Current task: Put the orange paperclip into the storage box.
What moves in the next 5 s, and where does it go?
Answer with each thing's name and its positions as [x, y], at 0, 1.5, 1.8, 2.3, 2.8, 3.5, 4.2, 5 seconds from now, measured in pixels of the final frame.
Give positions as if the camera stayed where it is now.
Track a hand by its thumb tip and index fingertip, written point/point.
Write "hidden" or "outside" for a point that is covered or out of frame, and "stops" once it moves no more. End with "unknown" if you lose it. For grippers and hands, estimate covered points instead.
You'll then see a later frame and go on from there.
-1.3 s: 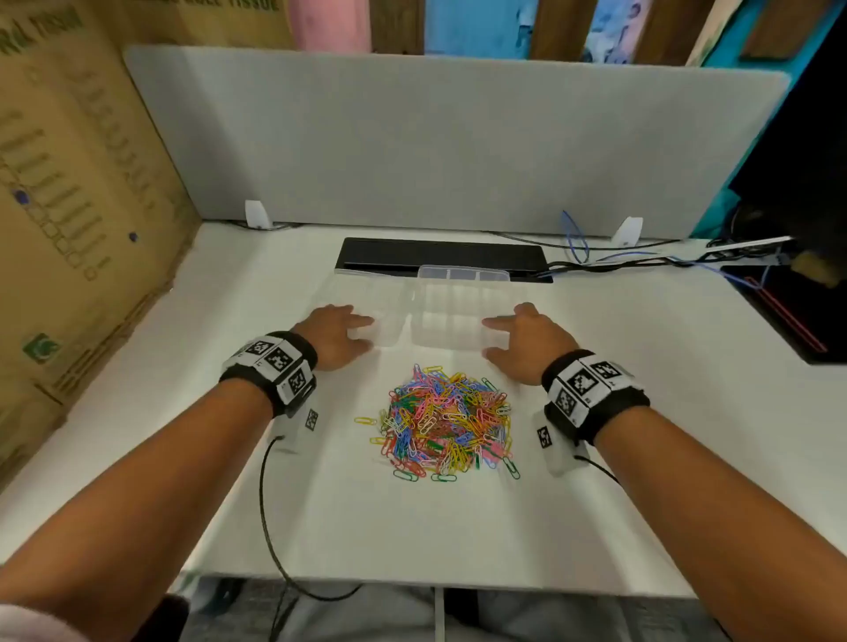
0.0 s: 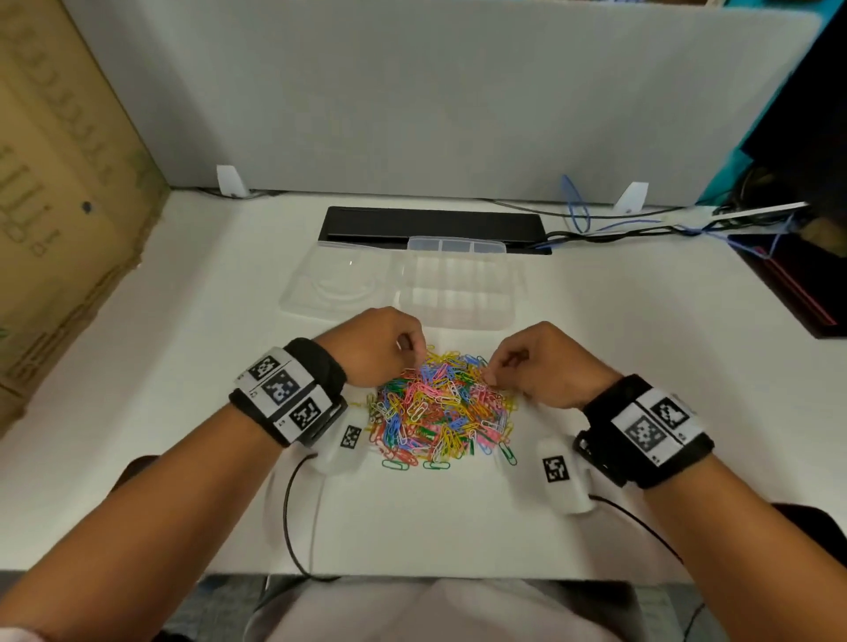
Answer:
left hand: [412, 355]/[422, 365] [449, 371]/[453, 362] [454, 374]/[449, 370] [446, 350]/[446, 360] [449, 410]/[443, 406] [451, 363]/[456, 382] [428, 364]/[439, 379] [437, 399]/[443, 410]
right hand: [496, 379]/[491, 385] [509, 395]/[497, 394] [503, 386]/[499, 390] [472, 358]/[469, 366] [498, 411]/[504, 413] [476, 371]/[469, 365] [461, 427]/[456, 417] [486, 404]/[487, 414]

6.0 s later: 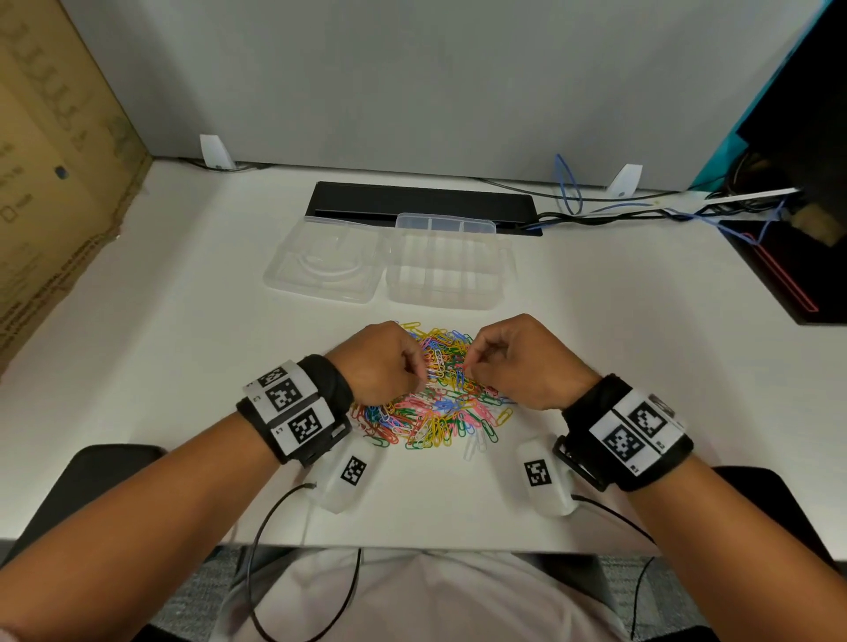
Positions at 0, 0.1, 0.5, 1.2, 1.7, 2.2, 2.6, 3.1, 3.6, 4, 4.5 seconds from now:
bunch of orange paperclips: hidden hidden hidden hidden hidden hidden hidden hidden [382, 346] [335, 310] hidden
left hand: [422, 383]/[426, 387] [420, 375]/[423, 379] [413, 376]/[421, 386] [421, 351]/[415, 360] [411, 349]/[432, 342] [401, 346]/[418, 357] [390, 302]/[369, 332] [389, 313]/[397, 338] [391, 311]/[415, 337] [353, 290]/[350, 298] [378, 310]/[354, 327]
right hand: [470, 368]/[467, 373] [470, 367]/[467, 371] [450, 388]/[436, 394] [432, 399]/[438, 402] [456, 374]/[454, 381] [435, 347]/[433, 353] [416, 349]/[408, 362] [414, 376]/[412, 376] [413, 327]/[411, 334] [406, 336]/[404, 347] [401, 344]/[399, 353]

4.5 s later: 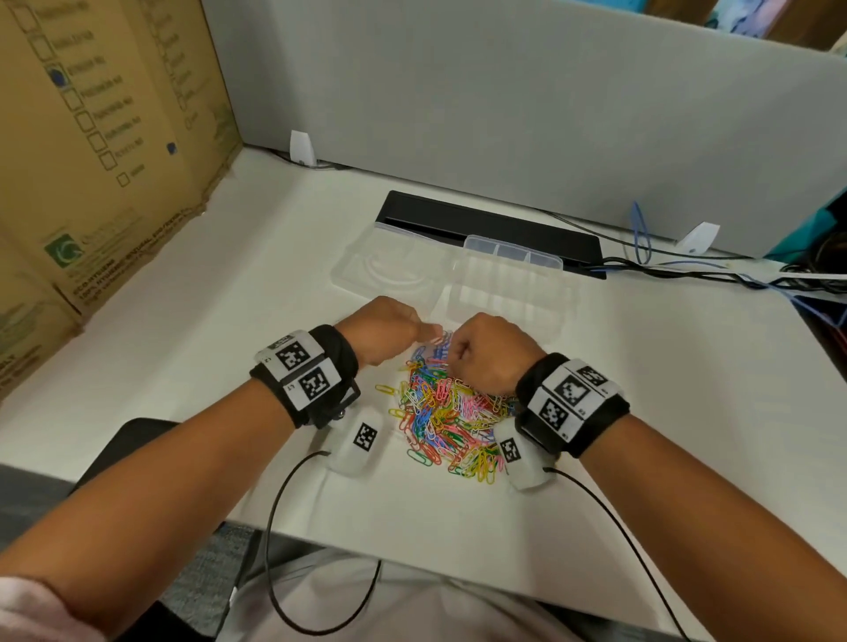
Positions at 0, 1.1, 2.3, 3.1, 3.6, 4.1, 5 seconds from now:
left hand: [441, 328]/[416, 341] [425, 302]/[423, 316] [454, 330]/[457, 355] [416, 347]/[410, 352] [403, 372]/[420, 364] [403, 343]/[409, 355] [416, 311]/[402, 335]
right hand: [456, 365]/[453, 373] [461, 325]/[459, 337] [486, 345]/[480, 350] [451, 363]/[446, 367] [458, 361]/[454, 360] [430, 355]/[426, 351] [439, 359]/[441, 352]

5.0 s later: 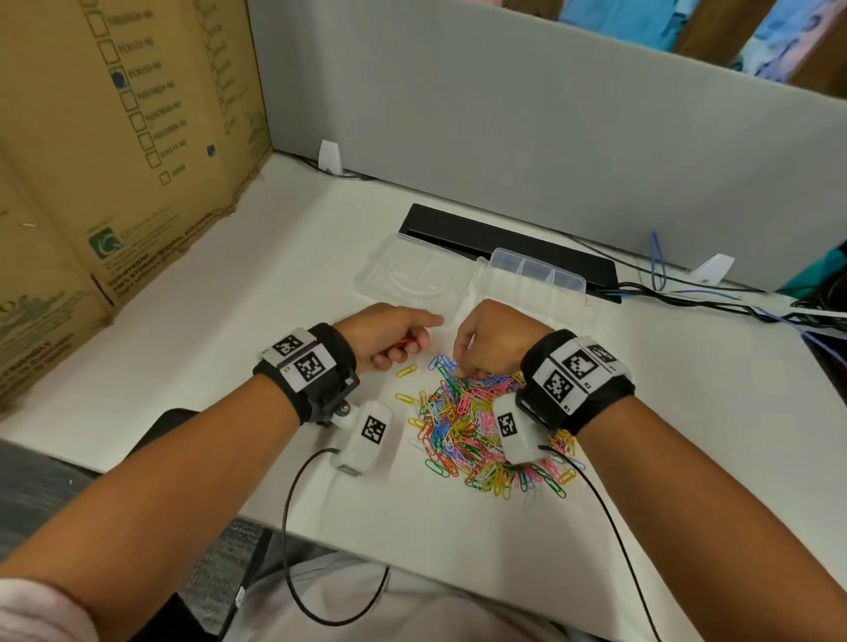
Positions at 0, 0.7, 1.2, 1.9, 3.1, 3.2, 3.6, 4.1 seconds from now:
bunch of orange paperclips: [401, 344] hidden hidden [434, 353] hidden hidden [449, 361] [479, 368]
left hand: [440, 322]/[426, 346] [452, 389]/[451, 382] [459, 377]/[444, 385] [470, 298]/[473, 348] [459, 346]/[455, 361] [463, 329]/[445, 350] [462, 324]/[487, 352] [495, 336]/[520, 358]
right hand: [460, 371]/[462, 365] [482, 369]/[484, 375] [473, 377]/[458, 347] [471, 329]/[471, 331] [464, 356]/[460, 357] [471, 374]/[461, 379] [492, 392]/[487, 398] [536, 351]/[531, 356]

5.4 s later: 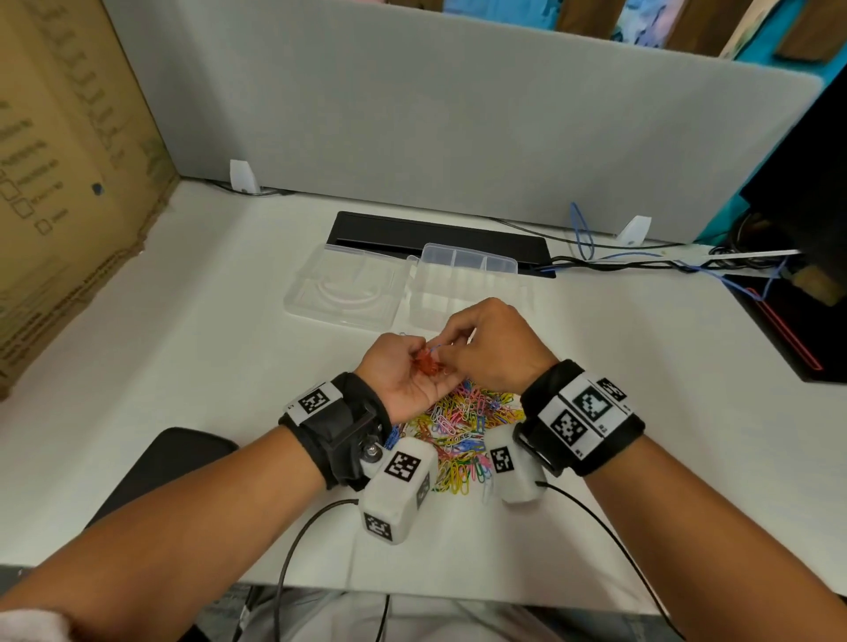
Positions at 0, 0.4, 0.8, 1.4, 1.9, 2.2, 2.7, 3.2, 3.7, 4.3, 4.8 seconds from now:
bunch of orange paperclips: [425, 361] [408, 346] [417, 346] [424, 339] [424, 334] [422, 346] [426, 305] [429, 272] stops
left hand: [429, 342]/[456, 342] [407, 330]/[418, 325] [424, 325]/[447, 320] [433, 314]/[459, 313] [432, 302]/[465, 296] [432, 317]/[459, 315] [429, 188]/[440, 194] [422, 231]/[439, 214] [433, 215]/[445, 211] [436, 256]/[440, 258] [367, 428]/[367, 429]
right hand: [434, 348]/[433, 353] [459, 341]/[473, 355] [447, 332]/[429, 324] [457, 309]/[439, 305] [443, 336]/[440, 325] [444, 316]/[438, 318] [487, 283]/[485, 287] [504, 302]/[502, 306] [511, 313]/[510, 317] [489, 326]/[486, 332] [406, 419]/[394, 427]

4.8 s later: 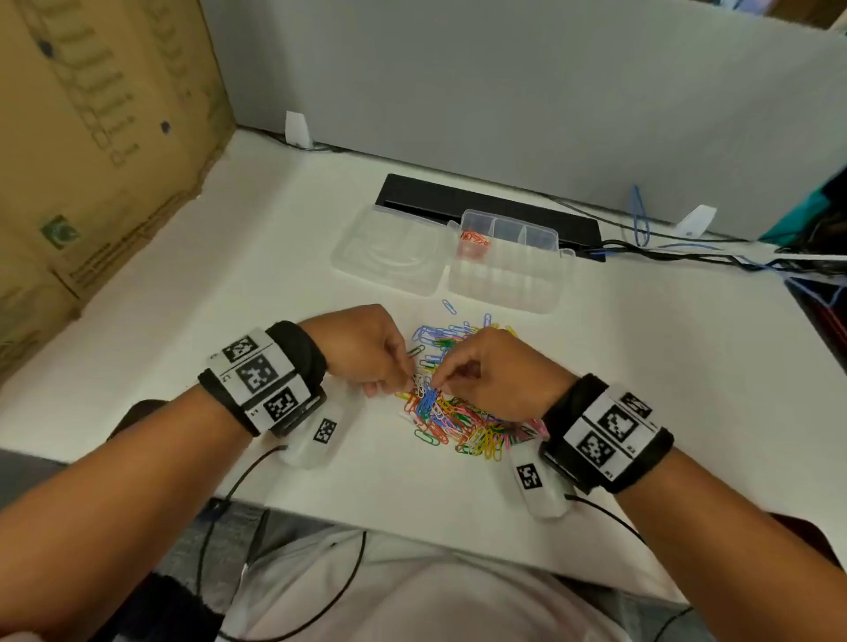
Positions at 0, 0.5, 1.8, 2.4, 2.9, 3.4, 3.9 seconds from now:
left hand: [408, 385]/[408, 386] [415, 390]/[414, 380] [407, 365]/[409, 373] [416, 339]/[416, 354] [430, 300]/[440, 316] [437, 393]/[416, 388] [412, 417]/[423, 412]
right hand: [445, 382]/[433, 388] [455, 376]/[451, 381] [449, 346]/[439, 348] [446, 334]/[435, 343] [436, 310]/[435, 312] [454, 360]/[451, 369] [454, 424]/[444, 427]

